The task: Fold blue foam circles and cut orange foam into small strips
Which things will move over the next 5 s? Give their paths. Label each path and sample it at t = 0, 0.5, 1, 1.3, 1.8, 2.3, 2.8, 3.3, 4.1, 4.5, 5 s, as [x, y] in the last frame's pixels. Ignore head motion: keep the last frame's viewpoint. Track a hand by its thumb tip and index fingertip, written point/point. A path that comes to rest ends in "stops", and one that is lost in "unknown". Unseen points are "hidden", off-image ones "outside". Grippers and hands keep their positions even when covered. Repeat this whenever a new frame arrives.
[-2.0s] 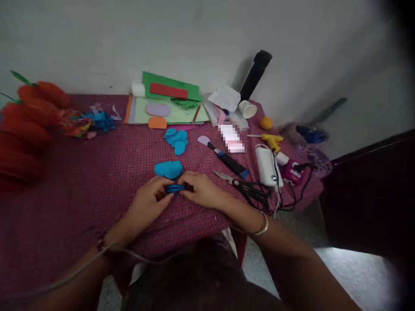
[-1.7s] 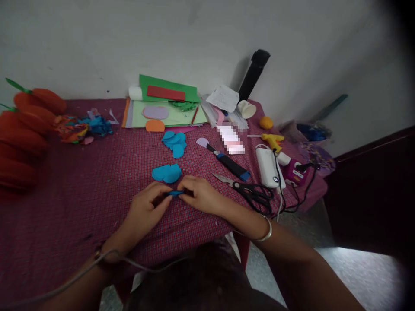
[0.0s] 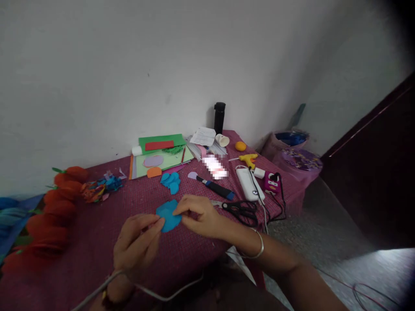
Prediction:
stack of blue foam circles: [170, 219] [170, 198] [173, 198] [178, 214] [179, 215] [182, 219] [178, 229] [171, 229] [170, 231] stops
black-handled scissors: [235, 209] [235, 209] [235, 209] [235, 209] [235, 209] [235, 209] [232, 208] [218, 221] [192, 225] stops
left hand: [158, 230]/[169, 224] [162, 203]/[168, 200] [167, 192]/[174, 200] [180, 210]/[183, 217] [175, 218]/[174, 230] [179, 220]/[179, 223] [175, 222]/[173, 223] [170, 222]/[169, 224] [171, 222]/[167, 228] stops
right hand: [182, 215]/[173, 218] [174, 195]/[174, 197] [174, 195]/[177, 195] [177, 209]/[180, 209] [184, 203]/[177, 204] [183, 220]/[185, 221] [248, 216]/[238, 209] [226, 231]/[218, 214] [202, 251]/[187, 219] [198, 248]/[184, 219] [204, 243]/[187, 221]

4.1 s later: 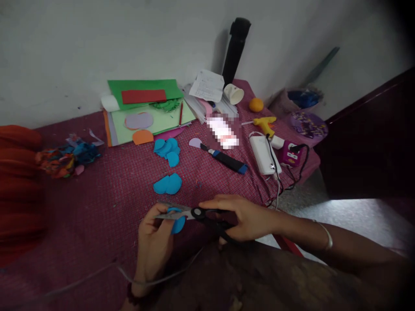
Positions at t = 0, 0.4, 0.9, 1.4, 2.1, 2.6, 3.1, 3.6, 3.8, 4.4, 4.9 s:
stack of blue foam circles: [177, 221] [178, 222] [179, 224] [180, 225] [175, 222] [169, 208] [168, 209] [177, 160] [178, 160] hidden hidden
stack of blue foam circles: [168, 184] [168, 184] [168, 184] [168, 184] [168, 184] [168, 184] [168, 184] [172, 184] [174, 181] [164, 173] [141, 173]
black-handled scissors: [207, 217] [204, 215] [206, 217] [207, 218] [223, 182] [201, 170] stops
left hand: [177, 210]/[173, 217] [177, 210]/[174, 216] [179, 212]/[174, 213] [180, 212]/[177, 211] [174, 213]/[172, 215] [171, 215]/[167, 214] [163, 223]/[160, 225] [170, 187]/[166, 187] [176, 187]/[171, 184] [168, 178]/[165, 176] [136, 182]/[135, 173]
right hand: [220, 243]/[198, 206] [215, 239]/[194, 206] [220, 230]/[198, 207] [220, 231]/[199, 207] [232, 193]/[225, 179] [202, 206]/[192, 196] [168, 208]/[175, 206] [175, 161]/[182, 164] [176, 161]/[182, 162] [169, 168]/[173, 167] [140, 176]/[138, 178]

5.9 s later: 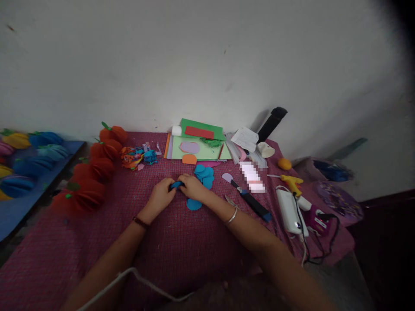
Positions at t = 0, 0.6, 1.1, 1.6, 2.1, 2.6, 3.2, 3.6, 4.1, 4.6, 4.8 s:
left hand: [174, 187]/[175, 189] [176, 188]/[177, 192] [175, 189]/[177, 190] [170, 193]/[176, 185] [174, 188]/[178, 185] [174, 189]/[175, 188] [175, 190]/[175, 180] [177, 194]/[180, 185] [175, 186]/[178, 186] [177, 191]/[181, 189] [175, 190]/[178, 187]
right hand: [181, 186]/[178, 186] [192, 191]/[188, 188] [198, 202]/[194, 202] [181, 187]/[178, 186] [184, 188]/[177, 182] [181, 188]/[178, 187] [184, 184]/[183, 183] [183, 191]/[179, 185] [183, 186]/[180, 185] [183, 191]/[180, 189] [183, 191]/[181, 188]

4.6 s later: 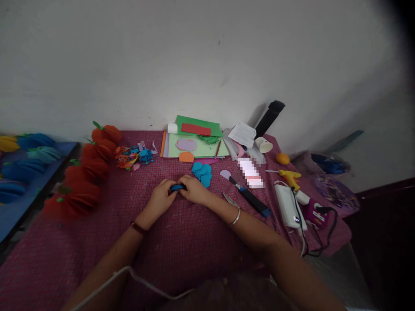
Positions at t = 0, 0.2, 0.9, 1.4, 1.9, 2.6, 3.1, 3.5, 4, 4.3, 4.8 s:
stack of blue foam circles: [176, 187] [176, 187] [177, 184] [177, 194] [184, 196] [185, 190] [184, 192] [187, 189] [189, 191] [188, 193] [184, 191]
left hand: [174, 191]/[178, 189] [172, 190]/[175, 186] [170, 182]/[171, 182] [180, 195]/[174, 200] [178, 196]/[175, 205] [181, 193]/[181, 195] [181, 195]/[182, 196] [179, 197]/[183, 192] [181, 198]/[184, 193] [185, 205]/[186, 194] [180, 193]/[181, 197]
right hand: [180, 190]/[177, 188] [180, 190]/[178, 187] [177, 187]/[180, 187] [179, 195]/[181, 193] [185, 195]/[187, 199] [187, 194]/[187, 194] [186, 195]/[184, 197] [186, 194]/[189, 194] [190, 195]/[189, 195] [187, 198]/[189, 196] [188, 193]/[190, 192]

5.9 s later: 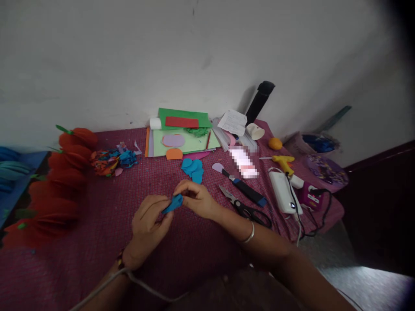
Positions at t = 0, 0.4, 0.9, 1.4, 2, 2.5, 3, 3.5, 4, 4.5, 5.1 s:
stack of blue foam circles: [173, 204] [176, 194] [176, 204] [177, 206] [176, 195] [177, 192] [178, 196] [173, 194] [176, 199] [172, 203] [157, 204]
left hand: [168, 209]/[173, 206] [176, 205]/[176, 204] [176, 211]/[176, 199] [180, 215]/[185, 205] [173, 197]/[175, 198] [173, 196]/[175, 198] [170, 201]/[176, 197] [175, 198]/[171, 198] [171, 195]/[173, 192] [170, 198]/[171, 196] [181, 178]/[191, 174]
right hand: [178, 199]/[175, 197] [180, 194]/[179, 194] [177, 203]/[174, 201] [179, 204]/[176, 200] [181, 196]/[178, 197] [181, 195]/[177, 196] [183, 196]/[175, 194] [175, 198]/[178, 196] [177, 198]/[178, 197] [175, 199]/[173, 200] [177, 215]/[176, 216]

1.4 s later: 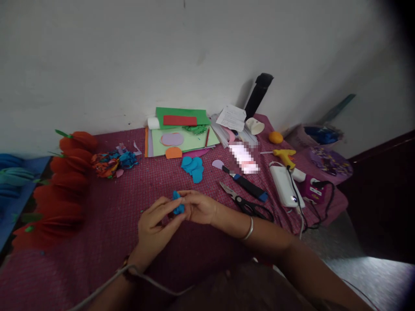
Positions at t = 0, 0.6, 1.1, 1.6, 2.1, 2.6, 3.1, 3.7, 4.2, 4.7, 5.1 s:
stack of blue foam circles: [178, 204] [177, 193] [178, 191] [178, 195] [174, 193] [177, 197] [173, 202] [157, 203] stops
left hand: [181, 213]/[186, 203] [174, 196]/[175, 196] [174, 195]/[176, 196] [170, 199]/[177, 196] [175, 197]/[172, 197] [172, 194]/[173, 191] [171, 197]/[172, 195] [181, 177]/[191, 172] [197, 174]/[209, 174] [195, 177]/[199, 182] [179, 156]/[180, 162]
right hand: [179, 202]/[176, 198] [182, 195]/[179, 196] [182, 193]/[178, 195] [184, 194]/[175, 193] [175, 197]/[179, 194] [177, 196]/[179, 195] [176, 198]/[174, 199] [179, 213]/[178, 214] stops

